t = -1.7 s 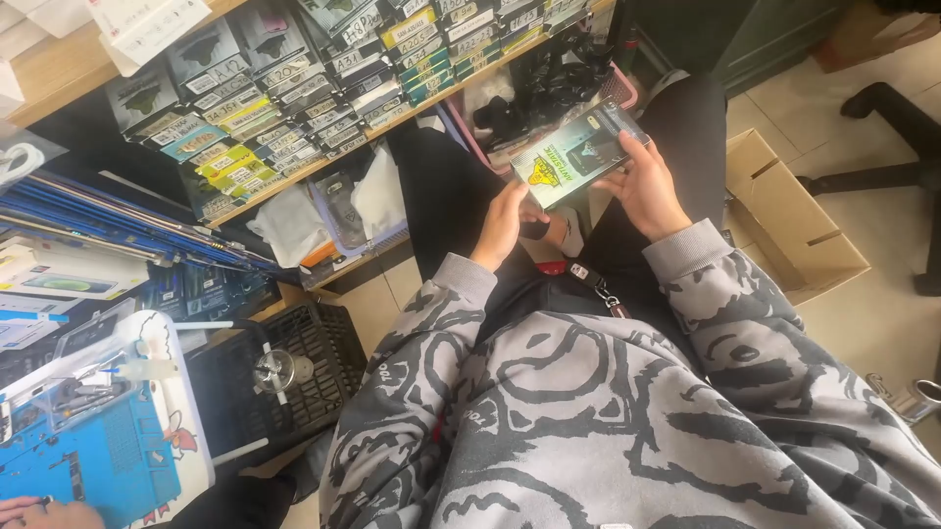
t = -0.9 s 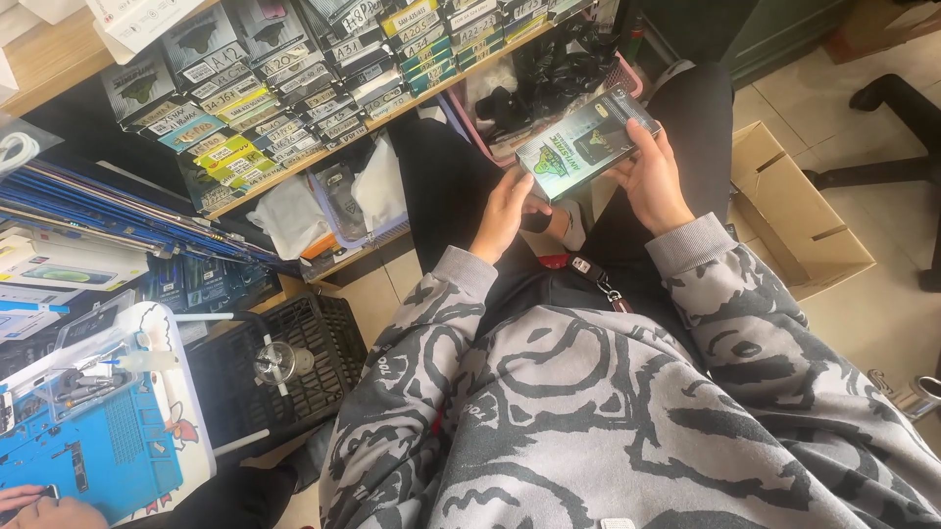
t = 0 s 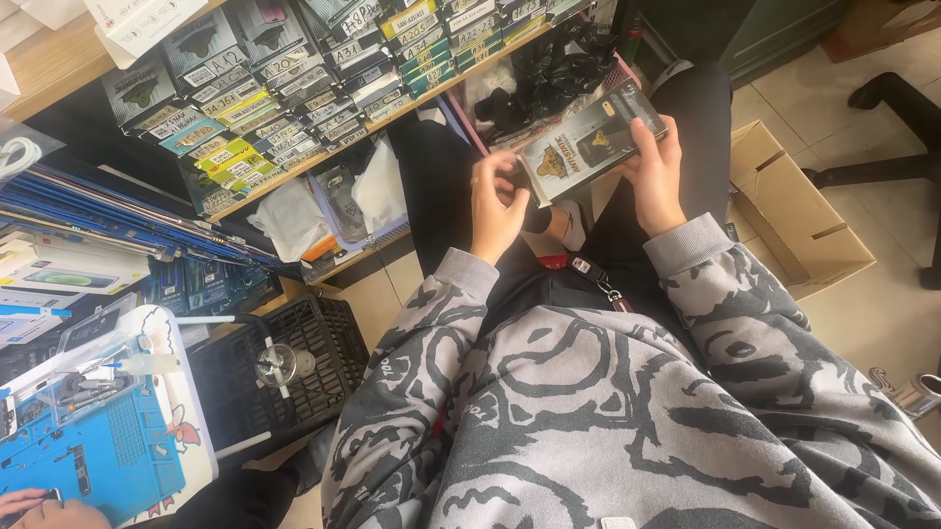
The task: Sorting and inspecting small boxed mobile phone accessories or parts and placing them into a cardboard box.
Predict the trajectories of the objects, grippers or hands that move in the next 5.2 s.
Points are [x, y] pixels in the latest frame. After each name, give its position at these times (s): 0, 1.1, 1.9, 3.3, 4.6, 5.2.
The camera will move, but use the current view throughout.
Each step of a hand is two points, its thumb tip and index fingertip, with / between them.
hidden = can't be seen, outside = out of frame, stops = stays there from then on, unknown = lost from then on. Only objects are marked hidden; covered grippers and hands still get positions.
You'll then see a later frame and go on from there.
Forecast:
shiny screen protector box: [591, 143] [585, 152] [755, 107] [722, 277] hidden hidden
stack of white sleeves: hidden hidden [556, 166] [586, 207] [599, 176] [576, 196]
left hand: [521, 191]/[512, 157] [519, 168]/[535, 175] [521, 172]/[514, 159] [571, 187]/[550, 184] [573, 215]/[602, 193] [548, 177]/[572, 189]
right hand: [637, 119]/[637, 118] [624, 140]/[639, 117] [819, 104]/[794, 89] [740, 276]/[737, 285] [611, 138]/[621, 127] [593, 150]/[595, 142]

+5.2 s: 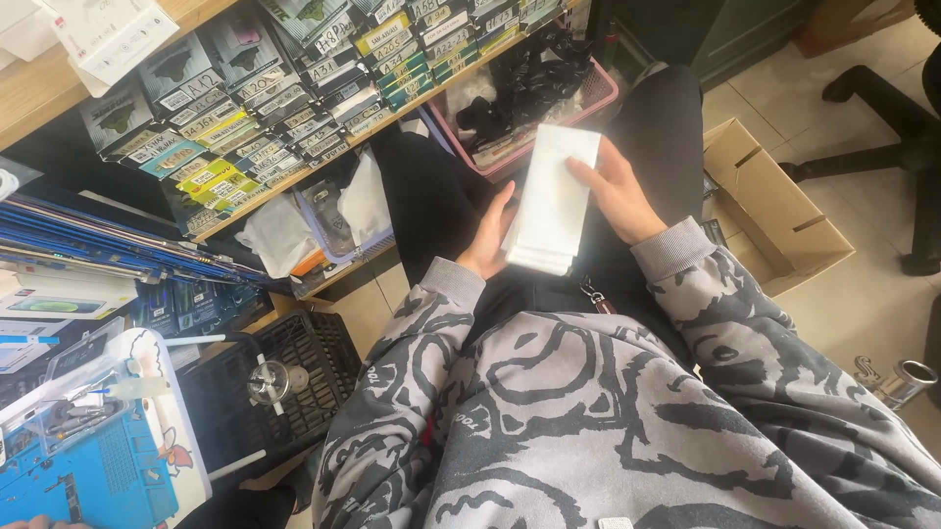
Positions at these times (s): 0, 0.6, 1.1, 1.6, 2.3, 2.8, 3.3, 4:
stack of white sleeves: [551, 200] [532, 189] [544, 217] [536, 181] [509, 187] [485, 200] [530, 220] [522, 230]
white paper sleeve: hidden hidden hidden hidden hidden hidden [543, 214] [562, 172]
left hand: [522, 182]/[548, 192] [520, 184]/[504, 189] [554, 192]/[544, 195] [485, 175]/[516, 165] [544, 210]/[489, 148] [458, 163]/[497, 162] [536, 175]/[526, 173] [510, 184]/[500, 157]
right hand: [564, 154]/[566, 145] [579, 138]/[580, 131] [534, 180]/[548, 164] [573, 144]/[579, 145] [545, 175]/[547, 176] [537, 177]/[542, 184] [546, 172]/[558, 155] [604, 137]/[606, 126]

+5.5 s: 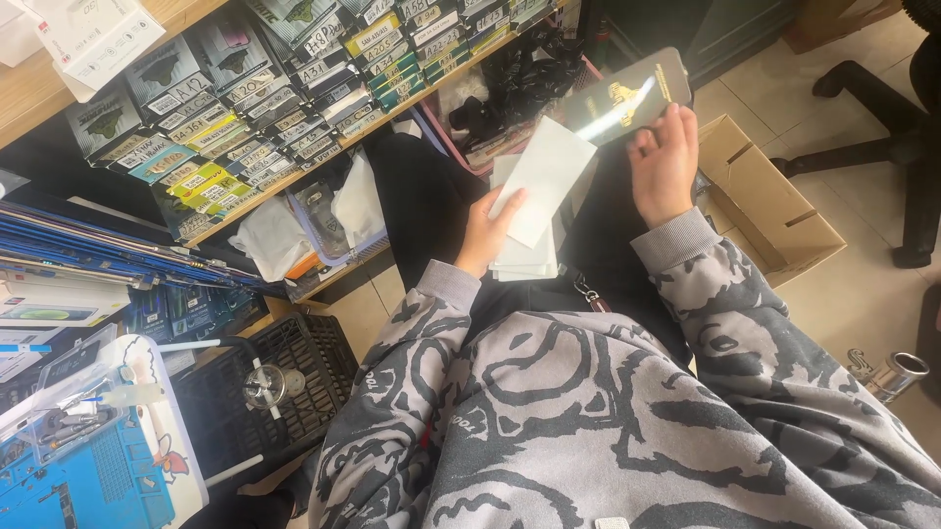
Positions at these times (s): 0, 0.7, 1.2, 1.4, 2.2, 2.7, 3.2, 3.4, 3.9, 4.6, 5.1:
white paper sleeve: [543, 181] [534, 194] [519, 188] [519, 187] [527, 194] [532, 196] [533, 199] [531, 197] [526, 193] [516, 187] [525, 194]
black screen protector with gold logo: [625, 98] [563, 150] [539, 137] [541, 135] [557, 144] [563, 151] [564, 152] [563, 149] [553, 144] [536, 133] [549, 142]
left hand: [529, 189]/[527, 187] [532, 193]/[530, 192] [514, 184]/[521, 189] [513, 184]/[521, 191] [523, 190]/[528, 193] [526, 193]/[531, 198] [530, 194]/[533, 194] [529, 192]/[532, 193] [523, 188]/[526, 191] [513, 179]/[519, 187] [520, 183]/[523, 189]
right hand: [672, 110]/[669, 115] [608, 128]/[601, 127] [540, 191]/[515, 175] [537, 195]/[513, 191] [536, 199]/[515, 182] [557, 166]/[554, 115] [574, 147]/[577, 98] [570, 152]/[571, 108] [558, 163]/[547, 131] [546, 200]/[526, 190] [565, 158]/[568, 106]

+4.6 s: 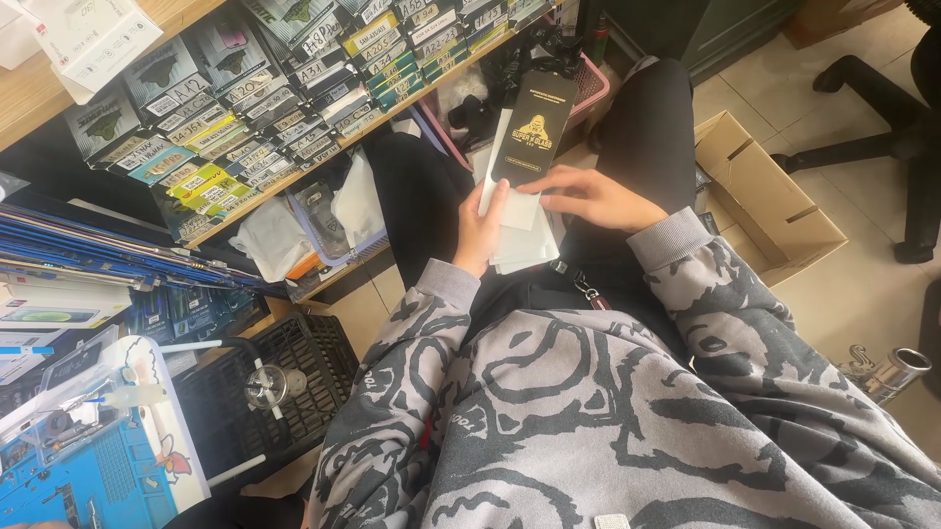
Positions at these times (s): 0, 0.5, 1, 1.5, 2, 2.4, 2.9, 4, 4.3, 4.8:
white paper sleeve: [515, 185] [523, 192] [520, 188] [522, 191] [531, 195] [528, 194] [530, 195] [514, 187] [519, 190] [526, 194]
black screen protector with gold logo: [534, 131] [546, 139] [540, 135] [546, 139] [562, 148] [557, 146] [559, 148] [532, 133] [540, 135] [555, 145]
left hand: [511, 176]/[517, 184] [518, 180]/[522, 187] [514, 179]/[519, 184] [516, 186]/[521, 194] [528, 187]/[529, 193] [522, 189]/[526, 191] [523, 194]/[528, 194] [509, 177]/[516, 185] [517, 176]/[520, 185] [521, 188]/[525, 195]
right hand: [544, 198]/[525, 188] [563, 155]/[566, 103] [553, 171]/[537, 152] [538, 198]/[519, 164] [572, 142]/[584, 87] [537, 210]/[513, 178] [561, 154]/[560, 108] [534, 202]/[511, 192] [561, 153]/[538, 145] [538, 195]/[518, 165]

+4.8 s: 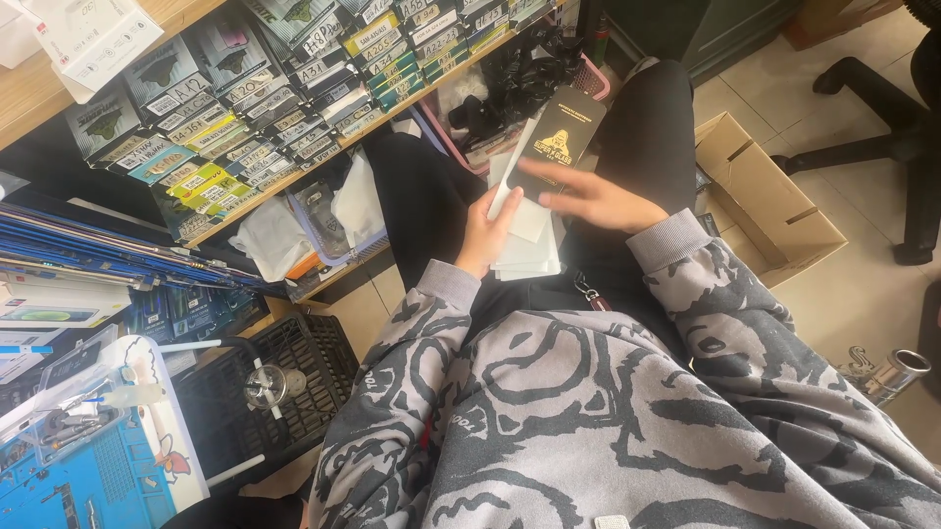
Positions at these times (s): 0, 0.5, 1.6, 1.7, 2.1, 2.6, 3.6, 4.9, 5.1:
white paper sleeve: [526, 194] [536, 198] [524, 192] [524, 192] [530, 196] [517, 189] [527, 215] stops
black screen protector with gold logo: [556, 145] [567, 155] [550, 142] [549, 141] [560, 150] [536, 135] [552, 165] [588, 121] [582, 124]
left hand: [521, 189]/[525, 195] [533, 192]/[535, 201] [519, 188]/[523, 192] [520, 188]/[524, 189] [527, 187]/[528, 191] [513, 180]/[519, 187] [505, 178]/[509, 177] [524, 185]/[526, 182] [523, 187]/[526, 182]
right hand: [539, 196]/[519, 165] [585, 134]/[593, 90] [537, 199]/[519, 160] [535, 211]/[512, 182] [581, 138]/[592, 94] [537, 211]/[515, 197] [553, 160]/[551, 141] [595, 129]/[590, 119] [586, 129]/[578, 124]

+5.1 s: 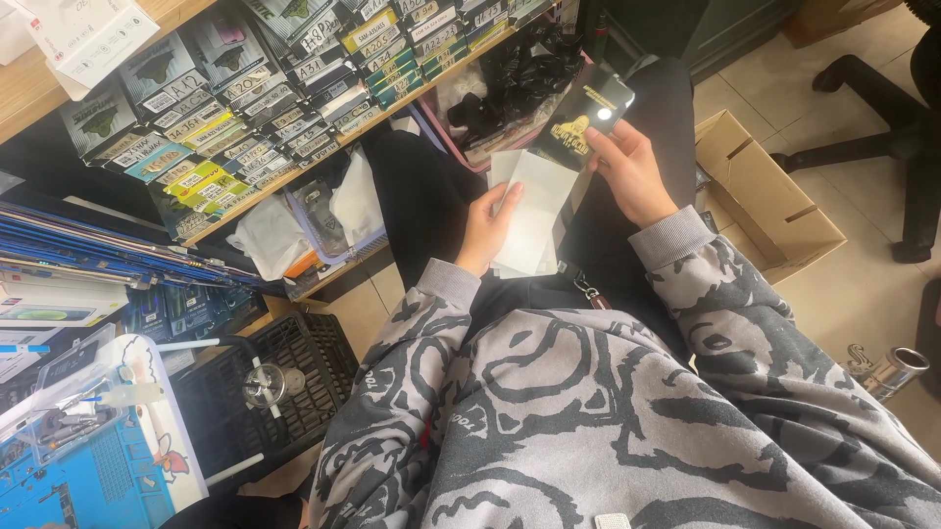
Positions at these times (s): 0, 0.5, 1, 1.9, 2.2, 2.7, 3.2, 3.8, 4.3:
stack of white sleeves: [522, 242] [522, 242] [523, 240] [526, 211] [532, 209] [537, 211] [532, 211] [526, 207] [522, 228]
white paper sleeve: [532, 212] [532, 213] [530, 209] [706, 92] [766, 194] hidden hidden hidden hidden
black screen protector with gold logo: [582, 122] [563, 135] [548, 149] hidden hidden hidden hidden hidden hidden
left hand: [523, 186]/[525, 181] [525, 196]/[529, 186] [529, 189]/[527, 180] [511, 188]/[533, 188] [518, 185]/[540, 181] [523, 185]/[544, 183] [519, 190]/[538, 183] [529, 193]/[530, 183] [516, 184]/[513, 162]
right hand: [586, 127]/[578, 121] [567, 155]/[592, 92] [553, 170]/[550, 139] [759, 106]/[778, 75] [789, 209]/[795, 204] [728, 252]/[733, 263] [722, 252]/[719, 259] [594, 110]/[585, 105] [570, 138]/[567, 126]

